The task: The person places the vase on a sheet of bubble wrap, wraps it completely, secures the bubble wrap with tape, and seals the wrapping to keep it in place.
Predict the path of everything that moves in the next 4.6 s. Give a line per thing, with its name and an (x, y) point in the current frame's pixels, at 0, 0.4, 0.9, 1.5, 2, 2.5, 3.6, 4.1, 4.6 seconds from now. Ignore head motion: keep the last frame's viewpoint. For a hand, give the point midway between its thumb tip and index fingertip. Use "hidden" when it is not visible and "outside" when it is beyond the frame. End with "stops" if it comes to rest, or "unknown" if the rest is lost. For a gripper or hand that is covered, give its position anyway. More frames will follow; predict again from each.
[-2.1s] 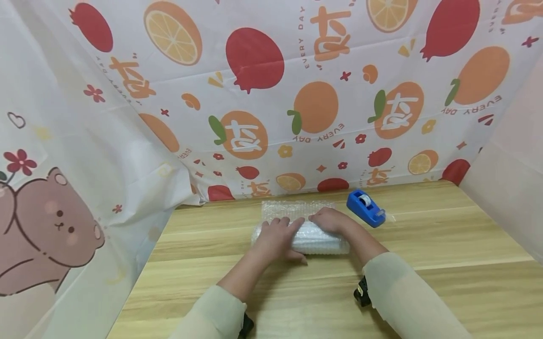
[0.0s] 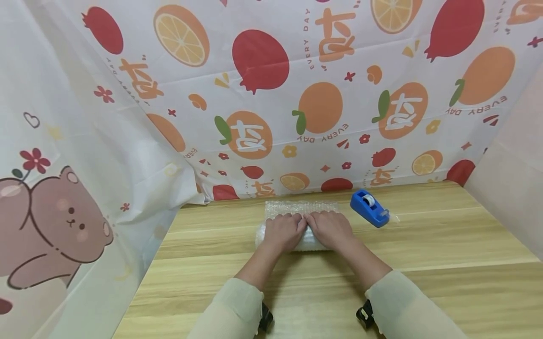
left hand: (289, 219) (289, 220) (289, 222) (291, 224) (292, 226) (291, 226) (286, 221) (285, 223) (287, 231)

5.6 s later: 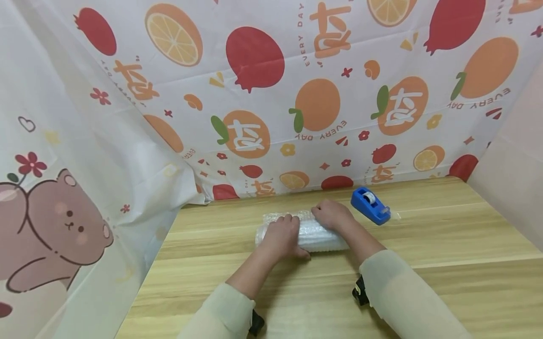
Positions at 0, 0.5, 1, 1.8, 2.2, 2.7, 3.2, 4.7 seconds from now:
left hand: (289, 243) (291, 230) (290, 220) (287, 218) (286, 213) (286, 212) (286, 212) (287, 228)
right hand: (300, 212) (300, 210) (300, 201) (300, 213) (300, 215) (296, 220) (302, 228) (300, 225)

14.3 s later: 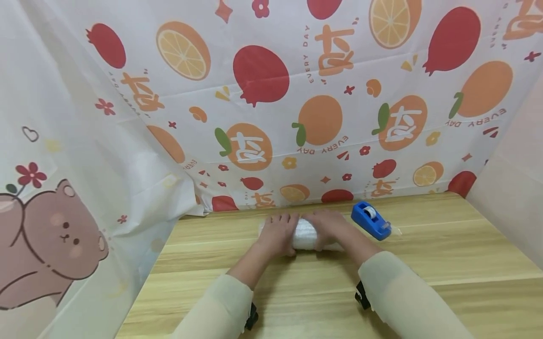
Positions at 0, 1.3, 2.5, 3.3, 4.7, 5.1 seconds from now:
left hand: (283, 237) (283, 240) (287, 238) (285, 237) (291, 233) (292, 244)
right hand: (294, 236) (293, 239) (290, 245) (294, 238) (300, 227) (301, 226)

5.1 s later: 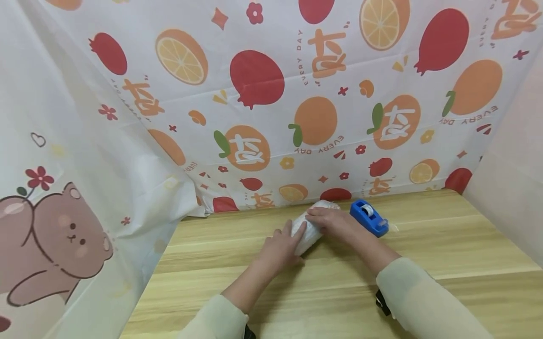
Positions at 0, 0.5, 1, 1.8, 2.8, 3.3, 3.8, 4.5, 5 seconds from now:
left hand: (291, 243) (297, 243) (300, 242) (304, 244) (305, 251) stops
right hand: (299, 225) (302, 222) (299, 211) (292, 208) (304, 203) (365, 203) unknown

